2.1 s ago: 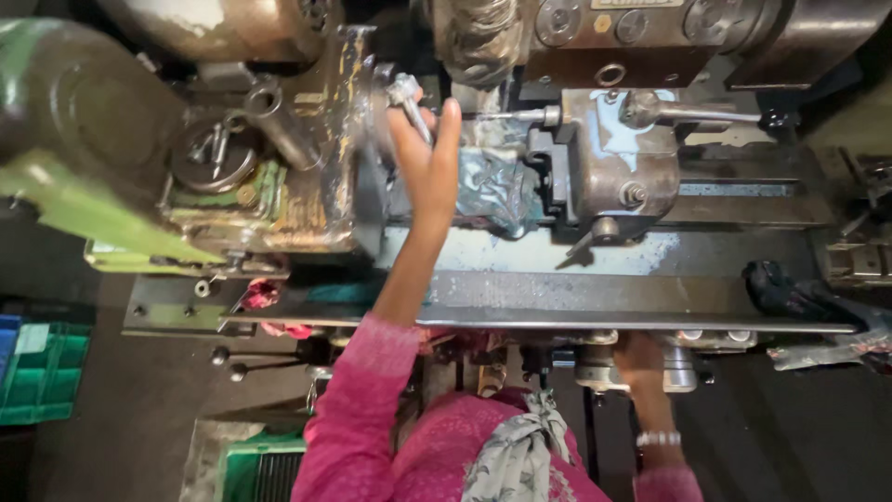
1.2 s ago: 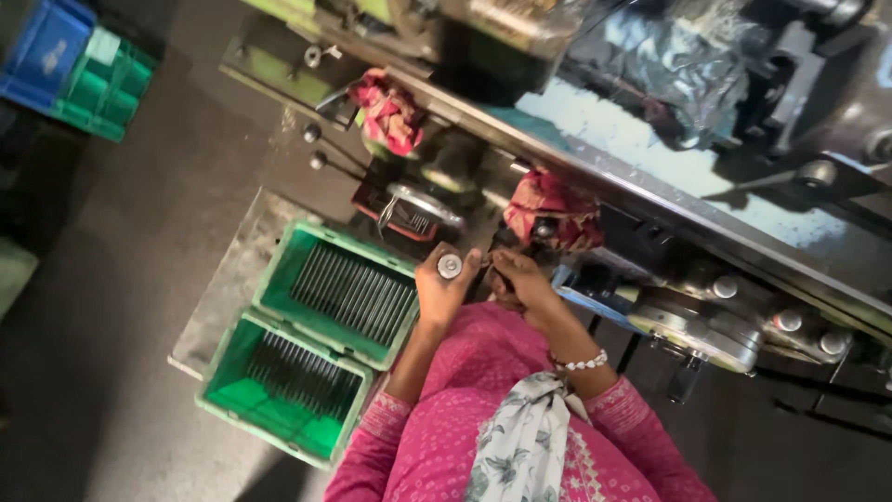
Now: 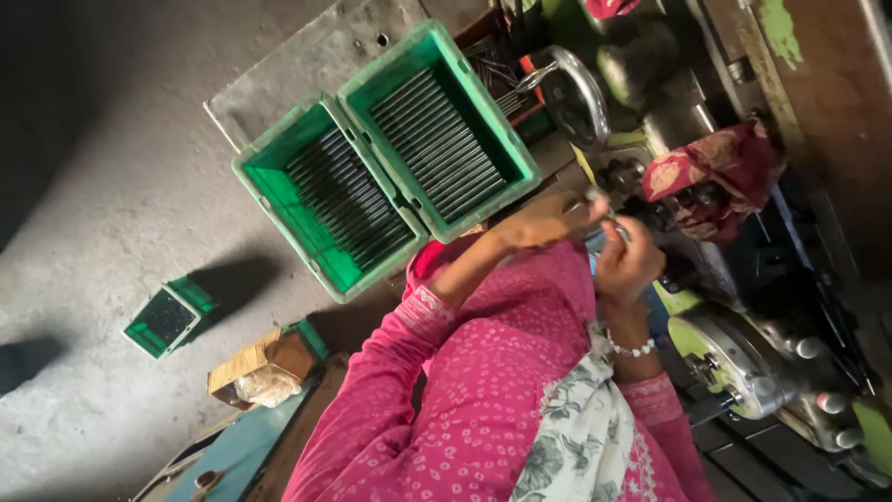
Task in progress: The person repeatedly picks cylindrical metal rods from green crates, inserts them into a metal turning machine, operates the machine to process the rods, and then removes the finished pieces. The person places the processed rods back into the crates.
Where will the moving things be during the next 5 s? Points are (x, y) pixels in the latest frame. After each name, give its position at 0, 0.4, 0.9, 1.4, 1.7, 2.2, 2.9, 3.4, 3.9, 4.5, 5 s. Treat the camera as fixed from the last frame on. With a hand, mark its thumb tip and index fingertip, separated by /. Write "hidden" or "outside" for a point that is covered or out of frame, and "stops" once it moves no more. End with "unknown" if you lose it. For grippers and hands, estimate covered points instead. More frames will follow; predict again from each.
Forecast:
steel rod: (569, 209) (461, 151) hidden hidden hidden hidden hidden hidden hidden hidden hidden
steel rod: hidden hidden hidden hidden (384, 163) (572, 213) (601, 304) (586, 235) (598, 190) (686, 200) (813, 238)
metal drive dog clamp: (604, 208) (650, 264) (643, 257) (629, 249) (609, 224) (618, 202) (605, 303) (641, 208) (634, 200) (746, 229) (883, 267)
left hand: (586, 202)/(564, 200) (470, 165)/(475, 153) (371, 205)/(367, 187) (379, 206)/(375, 195) (394, 169)/(391, 170) (591, 188)/(603, 191) (596, 318)/(620, 282) (620, 176)/(600, 225) (627, 194)/(623, 188) (715, 217)/(689, 222) (846, 249)/(808, 269)
right hand: (615, 220)/(625, 219) (646, 255)/(653, 254) (648, 258)/(656, 261) (623, 247)/(629, 246) (606, 224)/(616, 221) (629, 219)/(639, 214) (603, 277)/(588, 281) (660, 249)/(674, 238) (669, 257)/(687, 242) (809, 301)/(855, 331) outside

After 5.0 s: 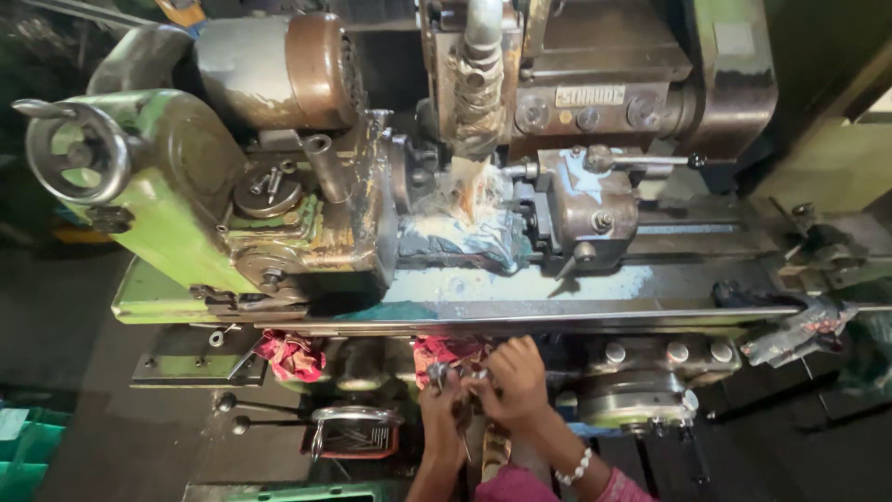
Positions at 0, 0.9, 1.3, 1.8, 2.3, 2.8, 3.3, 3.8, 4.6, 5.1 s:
steel rod: hidden hidden (465, 181) (465, 181) (473, 185) (473, 213) (473, 208) (472, 207) (460, 195) (453, 198)
steel rod: (439, 382) (485, 251) (481, 199) (483, 196) (485, 192) (478, 205) (478, 194) (477, 194) (466, 177) (469, 175)
metal drive dog clamp: (449, 374) (500, 200) (470, 159) (455, 190) (459, 185) (456, 191) (456, 184) (453, 185) (441, 176) (441, 173)
metal drive dog clamp: hidden hidden (432, 181) (432, 181) (439, 184) (441, 207) (438, 206) (439, 206) (433, 205) (428, 208)
tailstock lever with black knob: (649, 160) (649, 160) (625, 165) (630, 172) stops
left hand: (453, 372)/(463, 390) (497, 256)/(489, 277) (482, 203)/(481, 200) (464, 188)/(460, 193) (464, 190)/(458, 191) (456, 206)/(457, 205) (451, 202)/(456, 205) (451, 199)/(454, 200) (440, 186)/(443, 187) (440, 187)/(439, 186)
right hand: (463, 379)/(489, 372) (524, 254)/(533, 251) (626, 180)/(655, 164) (655, 184)/(664, 177) (661, 176)/(670, 172) (658, 188)/(670, 186) (660, 183)/(670, 180) (659, 185)/(672, 180) (655, 201)/(670, 196) (654, 197)/(669, 194)

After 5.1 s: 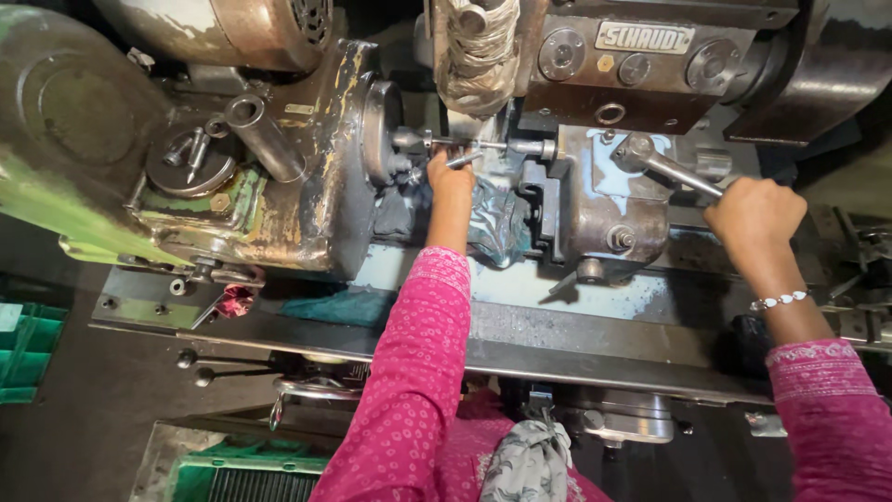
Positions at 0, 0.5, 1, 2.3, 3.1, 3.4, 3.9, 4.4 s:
steel rod: (449, 165) (435, 178) (356, 159) outside outside outside outside hidden
metal drive dog clamp: (414, 176) (404, 183) (361, 142) outside outside outside outside outside
left hand: (440, 138)/(438, 136) (431, 146)/(433, 145) (402, 150)/(374, 144) outside outside outside/(259, 484) outside outside
right hand: (715, 210)/(737, 210) (715, 212)/(758, 214) (588, 387)/(594, 363) outside outside (377, 477)/(390, 470) (436, 475)/(450, 473) (411, 470)/(431, 462)

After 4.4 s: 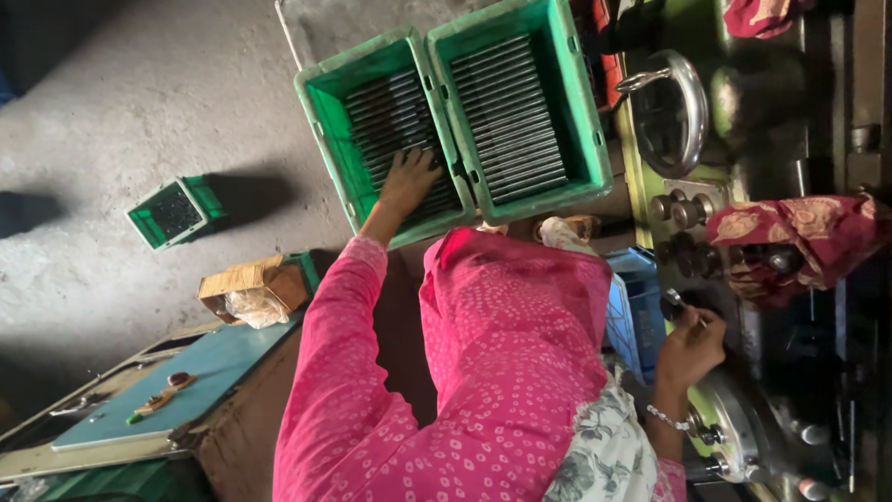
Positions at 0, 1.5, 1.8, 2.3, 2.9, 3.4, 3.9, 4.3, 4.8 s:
steel rod: hidden (614, 272) (643, 295) (646, 266) (636, 270) (697, 292) (869, 333) outside outside
metal drive dog clamp: (679, 301) (643, 271) (653, 295) (676, 265) (679, 294) (738, 318) outside outside outside
left hand: (430, 180)/(439, 170) (636, 265)/(651, 266) (660, 324)/(675, 283) (685, 256)/(675, 264) (664, 269)/(630, 284) (734, 316)/(703, 311) outside/(838, 338) outside outside
right hand: (693, 304)/(697, 313) (658, 301)/(677, 302) (676, 311)/(655, 304) (731, 314)/(717, 313) (703, 368)/(717, 358) (765, 376)/(824, 369) outside outside outside

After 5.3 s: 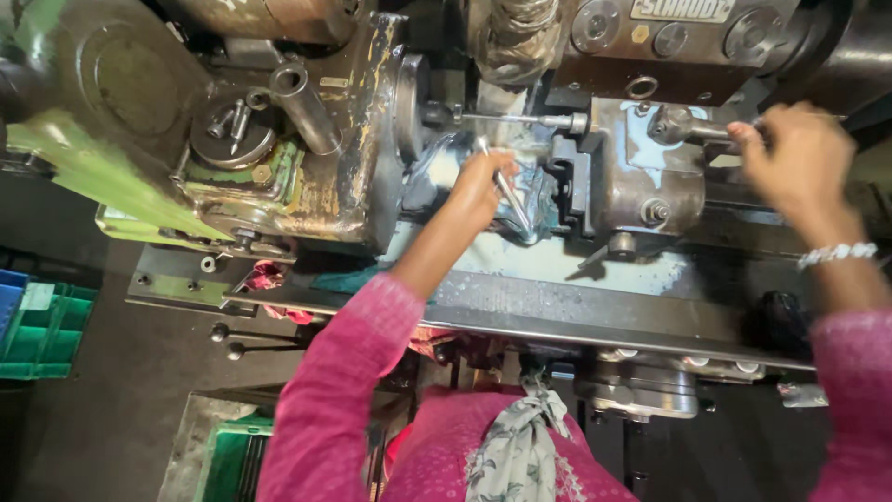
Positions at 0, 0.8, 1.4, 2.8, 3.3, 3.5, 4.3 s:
steel rod: (502, 119) (514, 138) (496, 167) (488, 142) stops
steel rod: (505, 188) (516, 163) (511, 163) (495, 133) (499, 133) (506, 127) (506, 121)
metal drive dog clamp: (459, 113) (463, 144) (464, 159) (448, 145) stops
metal drive dog clamp: (482, 144) (481, 148) (480, 150) (469, 124) (470, 128) (470, 124) (463, 120)
left hand: (508, 156)/(505, 154) (496, 132)/(498, 135) (487, 149)/(492, 152) (478, 121)/(471, 119) (479, 123)/(473, 121) (479, 124)/(477, 123) (469, 119)/(478, 117)
right hand: (732, 147)/(758, 151) (768, 168)/(787, 164) (767, 161)/(791, 156) (771, 158)/(798, 153) (766, 163)/(795, 154) (760, 170)/(794, 162) (773, 148)/(818, 125)

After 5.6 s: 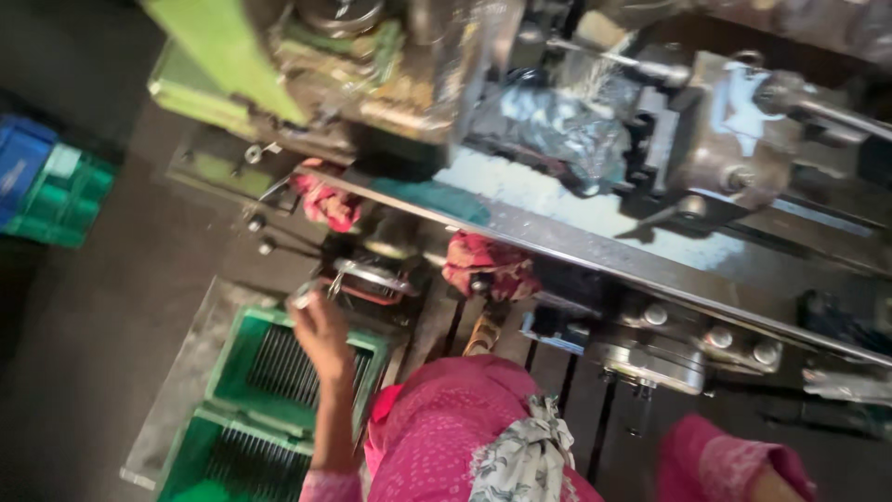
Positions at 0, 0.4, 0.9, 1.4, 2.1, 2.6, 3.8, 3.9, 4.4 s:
steel rod: (312, 310) (296, 331) (272, 362) (316, 381) (322, 381) (311, 403) (327, 388) (325, 389) (347, 357)
metal drive dog clamp: (304, 296) (294, 321) (272, 354) (325, 374) (333, 372) (330, 393) (309, 375) (309, 375) (358, 316)
left hand: (312, 296)/(317, 296) (299, 322)/(307, 323) (289, 345)/(284, 351) (335, 356)/(333, 374) (331, 358)/(335, 375) (323, 382)/(316, 394) (323, 359)/(324, 372) (319, 359)/(321, 373) (353, 343)/(354, 348)
right hand: (723, 397)/(716, 384) (675, 392)/(672, 383) (591, 366)/(589, 360) (367, 349)/(361, 356) (357, 337)/(366, 358) (350, 354)/(359, 371) (328, 355)/(336, 352) (329, 354)/(336, 353) (376, 317)/(376, 310)

